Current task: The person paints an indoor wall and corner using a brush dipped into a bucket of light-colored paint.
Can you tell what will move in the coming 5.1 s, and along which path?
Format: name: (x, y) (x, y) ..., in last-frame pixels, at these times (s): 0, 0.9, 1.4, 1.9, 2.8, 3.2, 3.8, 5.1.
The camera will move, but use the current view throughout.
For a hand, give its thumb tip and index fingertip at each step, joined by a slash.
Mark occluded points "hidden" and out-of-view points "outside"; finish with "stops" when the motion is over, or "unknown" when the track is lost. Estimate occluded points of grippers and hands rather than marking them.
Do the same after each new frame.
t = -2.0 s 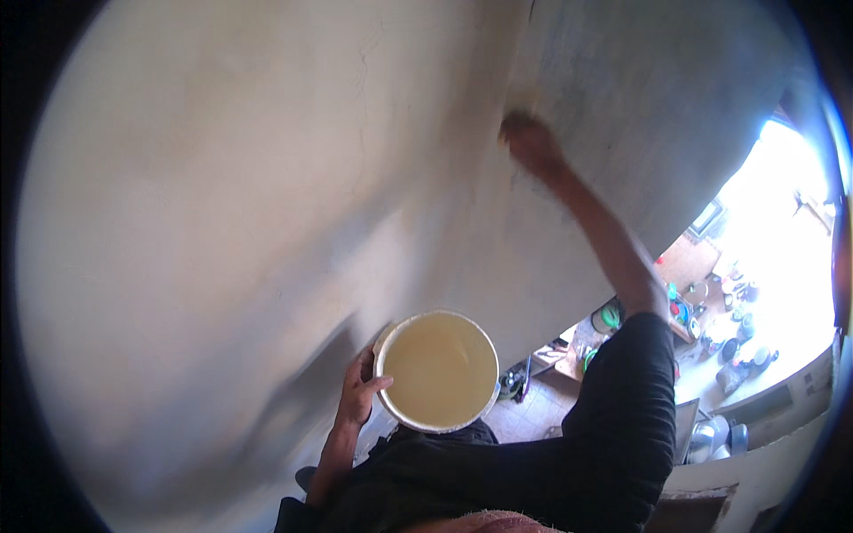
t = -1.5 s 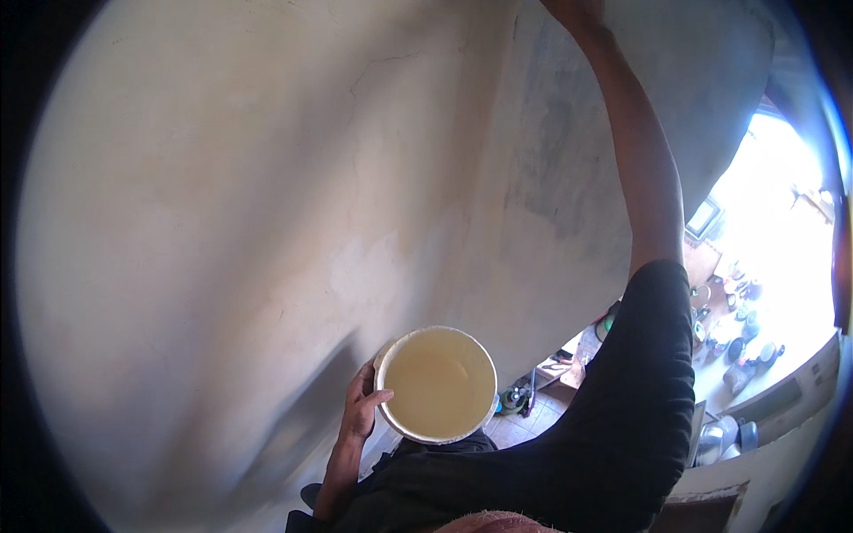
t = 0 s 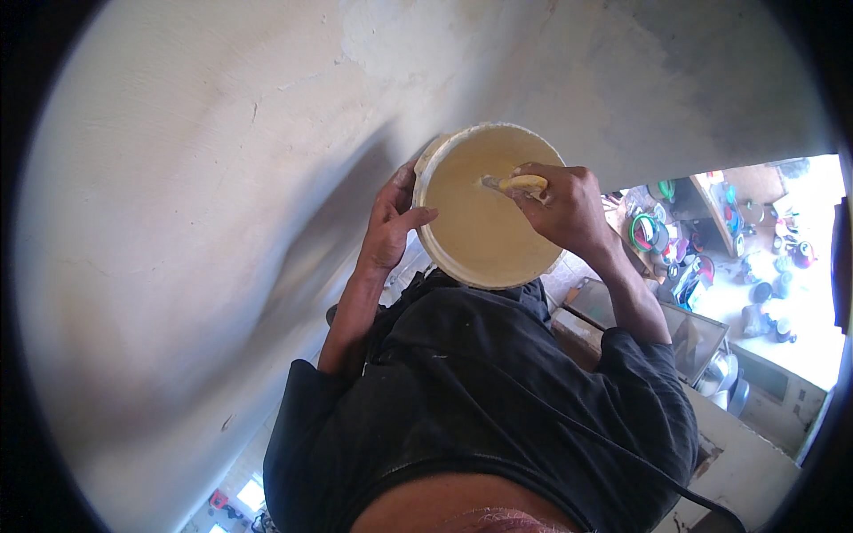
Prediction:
yellow-handled paintbrush: (507, 185) (508, 221) (541, 175) (510, 236) (504, 233) (518, 168) (507, 229) (483, 146)
left hand: (438, 214)/(434, 157) (438, 211)/(432, 157) (435, 211)/(434, 157) (438, 209)/(435, 155) (432, 209)/(429, 158) (435, 212)/(438, 159) (437, 205)/(436, 159) (456, 169)/(447, 163)
right hand: (517, 193)/(516, 179) (523, 222)/(524, 206) (554, 196)/(552, 173) (527, 234)/(528, 213) (518, 230)/(517, 209) (528, 188)/(529, 168) (521, 228)/(523, 213) (481, 138)/(489, 121)

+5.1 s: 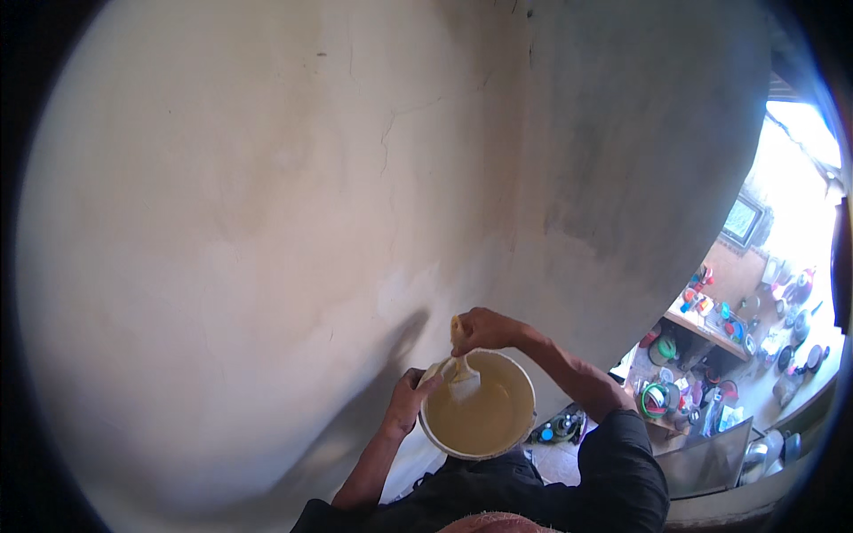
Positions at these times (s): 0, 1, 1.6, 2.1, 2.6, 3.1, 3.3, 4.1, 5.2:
yellow-handled paintbrush: (460, 360) (437, 378) (436, 376) (432, 380) (438, 383) (430, 385) (448, 380) (439, 386) (442, 384)
left hand: (440, 378)/(436, 377) (446, 375)/(435, 381) (446, 375)/(434, 373) (443, 381)/(430, 384) (446, 383)/(435, 385) (447, 383)/(435, 387) (457, 380)/(445, 383) (450, 385)/(438, 389) (450, 383)/(434, 389)
right hand: (457, 354)/(464, 342) (422, 376)/(434, 363) (422, 376)/(428, 365) (469, 285)/(463, 278) (511, 11)/(520, 21) (518, 29)/(520, 26) (528, 24)/(528, 24) outside (491, 144)/(506, 137)

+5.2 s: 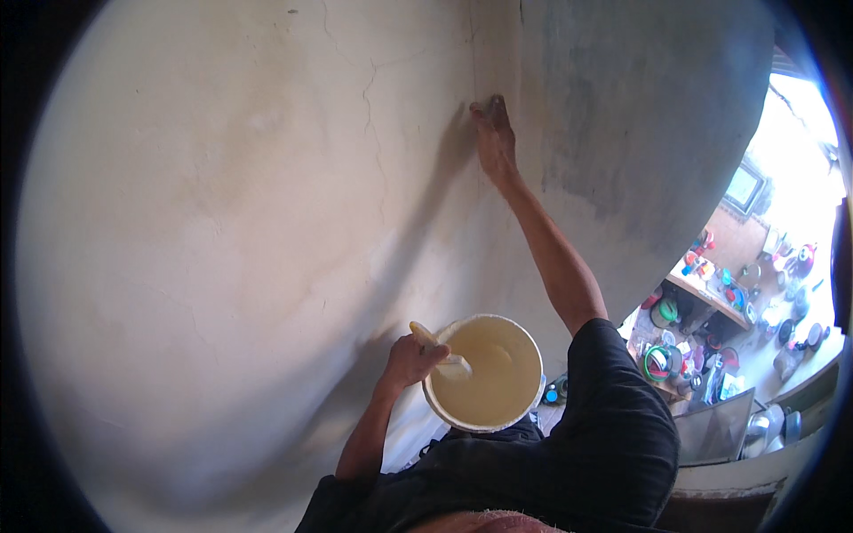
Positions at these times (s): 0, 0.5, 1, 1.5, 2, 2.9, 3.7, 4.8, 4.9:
white paint bucket: (482, 373) (483, 376) (484, 374) (475, 370) (473, 370) (469, 371) stops
yellow-handled paintbrush: (440, 352) (436, 348) (445, 341) (464, 377) (493, 334) (572, 191) outside outside (549, 12)
left hand: (447, 350)/(433, 356) (443, 356)/(431, 354) (440, 357)/(439, 345) (423, 350)/(411, 343) (422, 349)/(411, 355) (417, 345)/(419, 358) stops
right hand: (474, 110)/(490, 101) (429, 348)/(439, 316) (431, 338)/(451, 331) (468, 363)/(474, 364) (500, 349)/(495, 330) (585, 183)/(575, 172) outside outside (565, 5)/(565, 12)

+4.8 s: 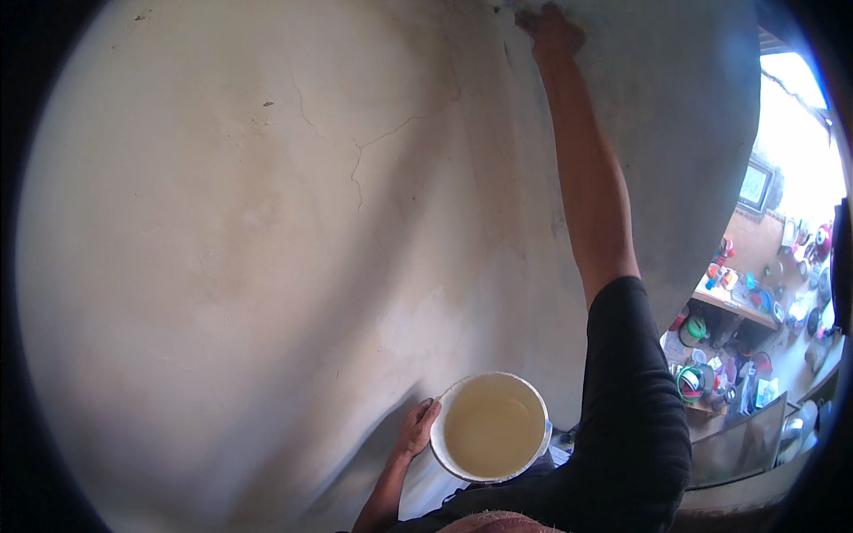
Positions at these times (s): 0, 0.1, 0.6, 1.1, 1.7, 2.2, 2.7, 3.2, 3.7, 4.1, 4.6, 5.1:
yellow-handled paintbrush: (530, 19) (535, 51) (544, 68) (545, 134) (558, 85) (556, 207) (531, 159) (553, 222) (556, 314) (481, 390) (479, 397) (502, 379)
left hand: (436, 403)/(442, 412) (433, 406)/(440, 414) (434, 402)/(438, 413) (430, 407)/(435, 416) (435, 403)/(439, 412) (436, 406)/(437, 411) (424, 417)/(426, 423) (436, 410)/(431, 417) (434, 404)/(425, 413) (430, 392)/(437, 390) (433, 392)/(438, 386) (432, 393)/(433, 380)
right hand: outside/(544, 7) (549, 41)/(551, 48) (542, 59)/(550, 73) (551, 127)/(547, 131) (549, 78)/(552, 83) (561, 200)/(559, 201) (526, 151)/(534, 160) (560, 214)/(557, 219) (573, 297)/(570, 294) (490, 395)/(486, 384) (483, 402)/(480, 393) (506, 392)/(504, 376)

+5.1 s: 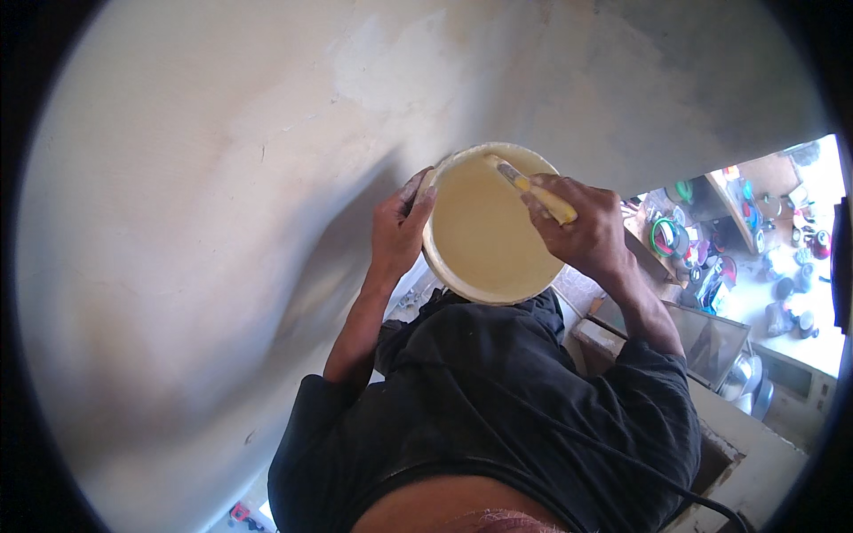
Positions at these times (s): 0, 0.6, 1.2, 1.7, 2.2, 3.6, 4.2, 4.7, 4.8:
yellow-handled paintbrush: (528, 188) (513, 189) (546, 218) (509, 184) (517, 244) hidden hidden hidden hidden
left hand: (431, 189)/(432, 170) (430, 189)/(436, 174) (429, 187)/(433, 173) (434, 189)/(438, 174) (431, 188)/(434, 173) (430, 209)/(428, 197) (431, 210)/(428, 197) (438, 207)/(435, 192) (430, 211)/(427, 196)
right hand: (530, 205)/(531, 184) (526, 200)/(525, 188) (557, 225)/(554, 214) (521, 201)/(519, 183) (528, 240)/(526, 232) unknown

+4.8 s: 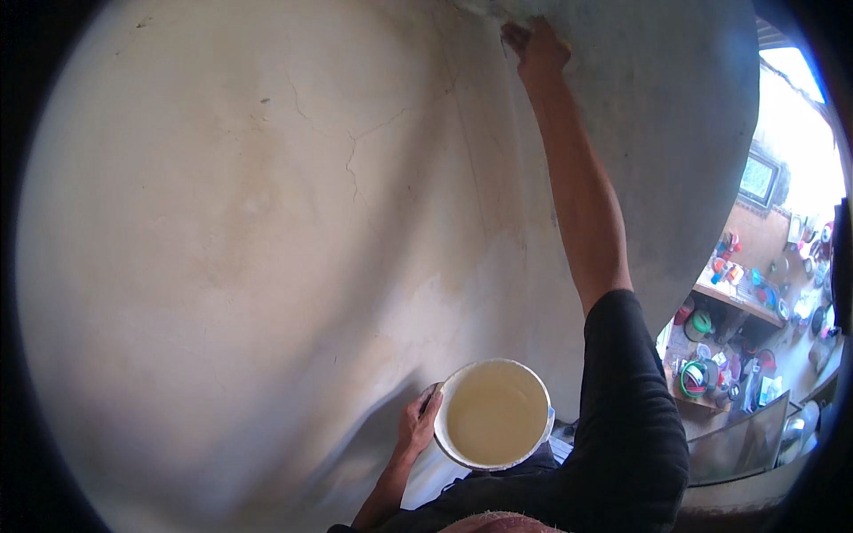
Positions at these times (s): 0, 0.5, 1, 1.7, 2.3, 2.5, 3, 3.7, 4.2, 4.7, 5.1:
white paint bucket: (493, 414) (496, 412) (495, 412) (495, 411) (492, 412) (492, 411) (496, 409) (500, 401) (493, 398) stops
yellow-handled paintbrush: (514, 23) (549, 130) (528, 80) (535, 114) (552, 226) (544, 224) (559, 189) (544, 328) (493, 377) (491, 383) (497, 366)
left hand: (439, 394)/(438, 384) (442, 392)/(443, 382) (442, 391)/(444, 382) (439, 389)/(444, 380) (436, 389)/(438, 379) (437, 388)/(438, 377) (441, 386)/(444, 378) (445, 380)/(445, 369) (443, 373)/(447, 365) stops
right hand: (536, 16)/(534, 20) (563, 109)/(561, 121) (551, 73)/(550, 72) (549, 95)/(546, 108) (558, 217)/(556, 221) (555, 208)/(551, 221) (566, 184)/(562, 187) (555, 320)/(553, 312) (498, 383)/(497, 371) (494, 391)/(492, 380) (504, 377)/(500, 364)

